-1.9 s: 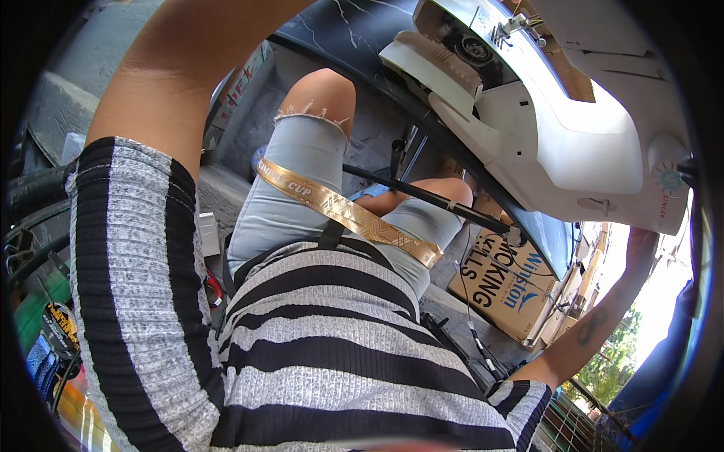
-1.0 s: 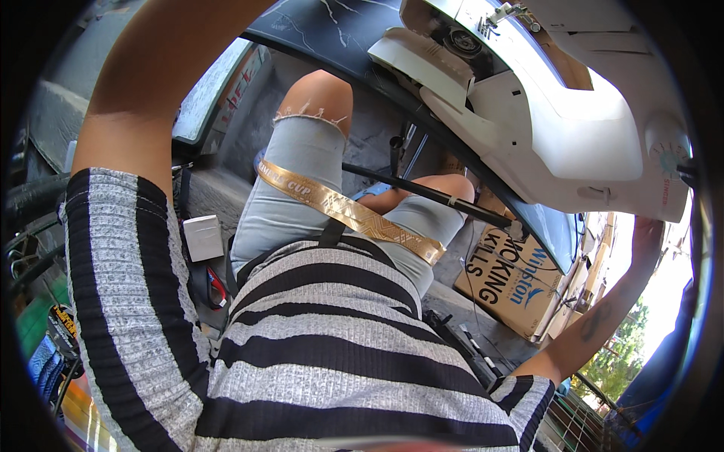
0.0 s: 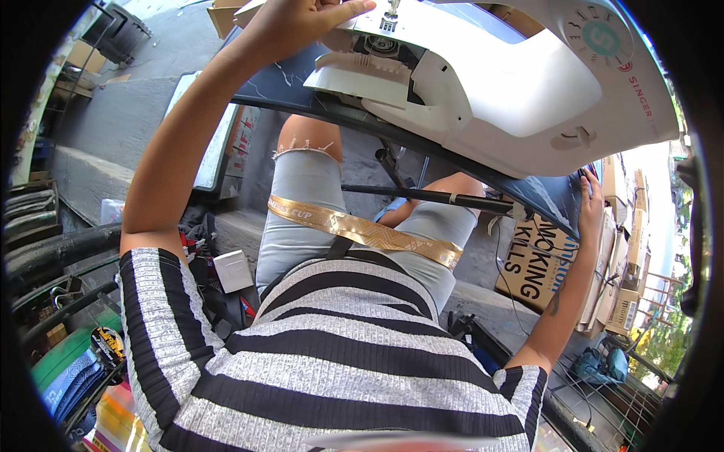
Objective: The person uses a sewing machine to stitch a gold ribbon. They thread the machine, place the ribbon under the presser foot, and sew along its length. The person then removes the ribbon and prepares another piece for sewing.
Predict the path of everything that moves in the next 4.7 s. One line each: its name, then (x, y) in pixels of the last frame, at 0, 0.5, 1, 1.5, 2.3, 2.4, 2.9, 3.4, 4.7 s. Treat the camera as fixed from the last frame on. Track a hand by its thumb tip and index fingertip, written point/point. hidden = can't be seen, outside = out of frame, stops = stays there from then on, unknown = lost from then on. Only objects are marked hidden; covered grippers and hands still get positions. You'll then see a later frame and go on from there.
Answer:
blue thread snips: (585, 179) (591, 181) (592, 166) (649, 238) (422, 49) (419, 49) (358, 56) (335, 170) (333, 86)
left hand: (367, 7)/(344, 16) (365, 14)/(343, 14) (354, 7)/(350, 15) (378, 14)/(359, 21) (382, 13)/(366, 20) (384, 15)/(368, 22) (365, 10)/(361, 13) (390, 50)/(384, 31) (277, 81)/(282, 88)
right hand: (585, 178)/(587, 170) (588, 190)/(586, 178) (592, 166)/(599, 165) (641, 241)/(639, 230) (423, 55)/(439, 51) (420, 53)/(436, 49) (368, 70)/(380, 62) (336, 177)/(338, 153) (346, 85)/(315, 82)

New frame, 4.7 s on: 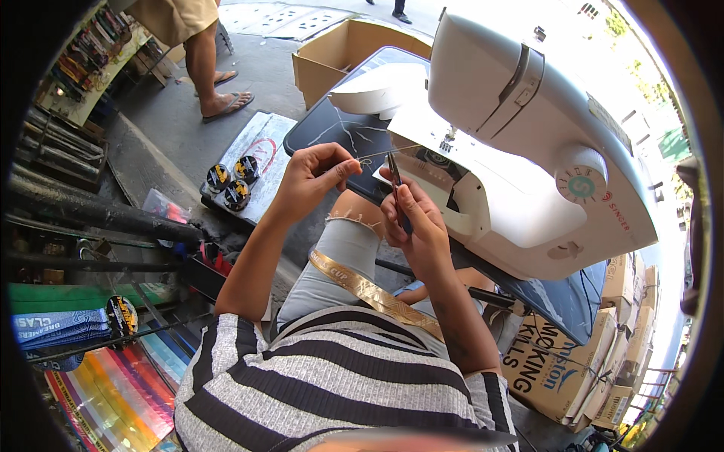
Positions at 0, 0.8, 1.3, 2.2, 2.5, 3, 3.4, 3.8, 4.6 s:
blue thread snips: (396, 183) (404, 256) (494, 297) (619, 323) (609, 299) (600, 278) (592, 271) stops
white sewing machine extension tray: (376, 90) (376, 90) (373, 84) (370, 76) (371, 86) (371, 86) (371, 86) (362, 81) (412, 169)
white hinged bobbin cover: (427, 181) (427, 181) (427, 181) (427, 181) (416, 185) (411, 180) (419, 156) (419, 156) hidden
left hand: (355, 166)/(357, 172) (416, 152)/(420, 134) (432, 102)/(435, 92) (437, 88)/(443, 77) (406, 168)/(400, 108) (397, 180)/(402, 123) (366, 73)/(347, 49) (353, 96)/(338, 77) (384, 178)/(373, 111)
right hand: (407, 186)/(382, 174) (410, 281)/(404, 246) (490, 321)/(497, 288) (613, 335)/(622, 314) (606, 301)/(616, 294) (598, 278)/(604, 270) (593, 272)/(596, 260) (595, 272)/(596, 261) (597, 286)/(611, 275)

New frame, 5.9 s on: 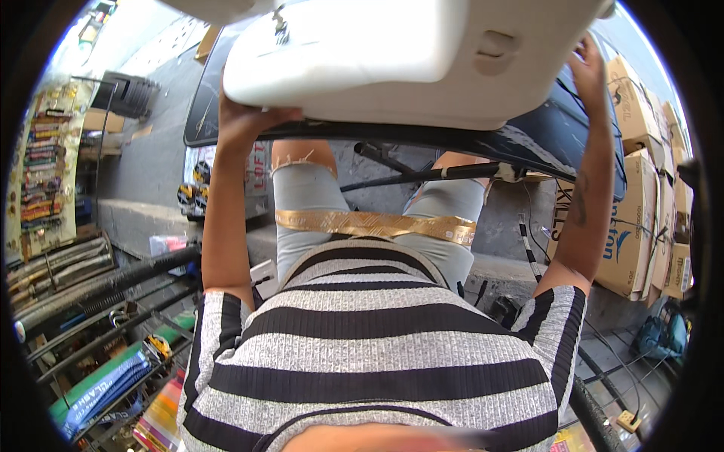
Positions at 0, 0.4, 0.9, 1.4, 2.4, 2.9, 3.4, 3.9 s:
white Singer sewing machine: (424, 40) (453, 21) (471, 7) outside stops
white sewing machine extension tray: (288, 77) (365, 55) (340, 62) stops
stack of black and gold medals: (188, 194) (188, 194) (188, 194) (188, 194) (188, 194) (191, 197) (194, 191) (158, 170)
left hand: (297, 113)/(266, 63) (368, 84)/(331, 15) (320, 95)/(283, 51) (213, 173)/(213, 177) (225, 183)/(212, 159) (206, 182)/(187, 177) (209, 195)/(191, 184) (175, 170)/(155, 164)
right hand: (563, 44)/(564, 24) (603, 71)/(605, 63) (609, 76)/(609, 67) (616, 74)/(620, 68) (646, 123)/(641, 117) (643, 124)/(637, 116) (643, 124)/(636, 115) (653, 116)/(643, 106)

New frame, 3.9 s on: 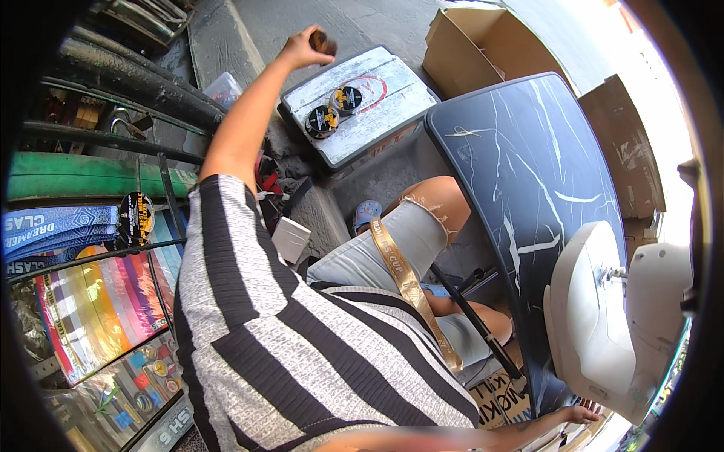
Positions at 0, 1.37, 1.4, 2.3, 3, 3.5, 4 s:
stack of black and gold medals: (322, 44) (514, 164) (508, 162) stops
gold printed ribbon: (414, 294) (414, 294) (414, 294) (411, 295) (433, 342) (651, 321) (564, 297)
left hand: (332, 64)/(324, 34) (514, 210)/(519, 186) (502, 228)/(504, 208) (440, 256)/(452, 254) (441, 364)/(436, 351) (615, 420)/(651, 386) (636, 366)/(673, 324)
right hand: (595, 420)/(598, 408) outside outside (424, 319)/(430, 316) (452, 366)/(454, 358) (568, 356)/(585, 346) (520, 325)/(530, 300)

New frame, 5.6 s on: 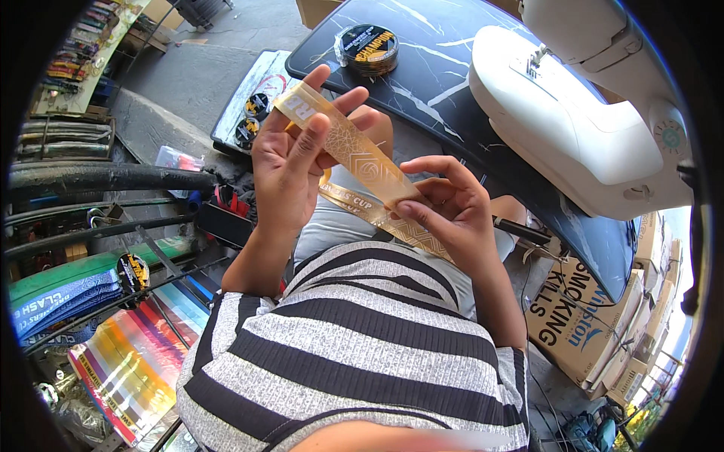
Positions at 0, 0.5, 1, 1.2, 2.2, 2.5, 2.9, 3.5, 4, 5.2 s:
round medal with white back: hidden hidden hidden hidden hidden hidden hidden (351, 44) (374, 40) (549, 191)
gold printed ribbon: (353, 149) (350, 136) (354, 136) (355, 137) (356, 146) (350, 144) (397, 167) (322, 137) (316, 128) (474, 202)
left hand: (324, 118)/(320, 70) (371, 145)/(306, 69) (370, 144)/(317, 70) (372, 146)/(311, 70) (343, 138)/(292, 77) (341, 144)/(307, 100) (393, 203)/(401, 187) (318, 121)/(327, 113) (308, 117)/(319, 109) (488, 209)/(495, 125)
right hand: (405, 208)/(407, 169) (424, 191)/(419, 158) (430, 192)/(420, 166) (430, 189)/(421, 161) (439, 182)/(427, 171) (434, 182)/(423, 176) (424, 168)/(412, 170) (363, 82)/(384, 64) (360, 60)/(384, 30) (558, 176)/(536, 141)

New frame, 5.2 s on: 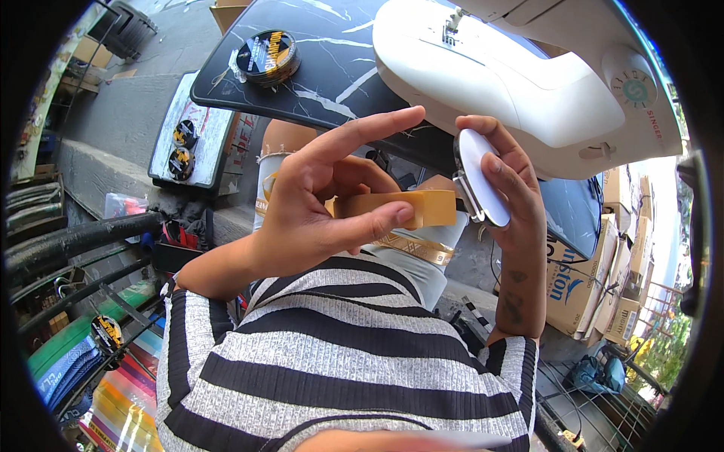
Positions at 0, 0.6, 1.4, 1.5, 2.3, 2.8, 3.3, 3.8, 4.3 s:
round medal with white back: (481, 177) (472, 188) (468, 196) (467, 197) (455, 196) (441, 194) (435, 195) (428, 198) (422, 197)
gold printed ribbon: (390, 208) (395, 216) (396, 222) (395, 222) (392, 209) (394, 216) (393, 215) (398, 224) (393, 212)
left hand: (407, 214)/(404, 111) (403, 223)/(399, 111) (396, 232)/(387, 113) (398, 232)/(387, 113) (402, 218)/(396, 109) (412, 222)/(402, 111) (409, 226)/(401, 110) (407, 234)/(402, 117) (404, 213)/(395, 121)
right hand: (491, 155)/(461, 117) (482, 170)/(447, 132) (473, 176)/(440, 137) (471, 176)/(439, 138) (466, 179)/(444, 136) (453, 182)/(432, 142) (454, 196)/(426, 142) (442, 202)/(426, 143) (434, 199)/(422, 147)

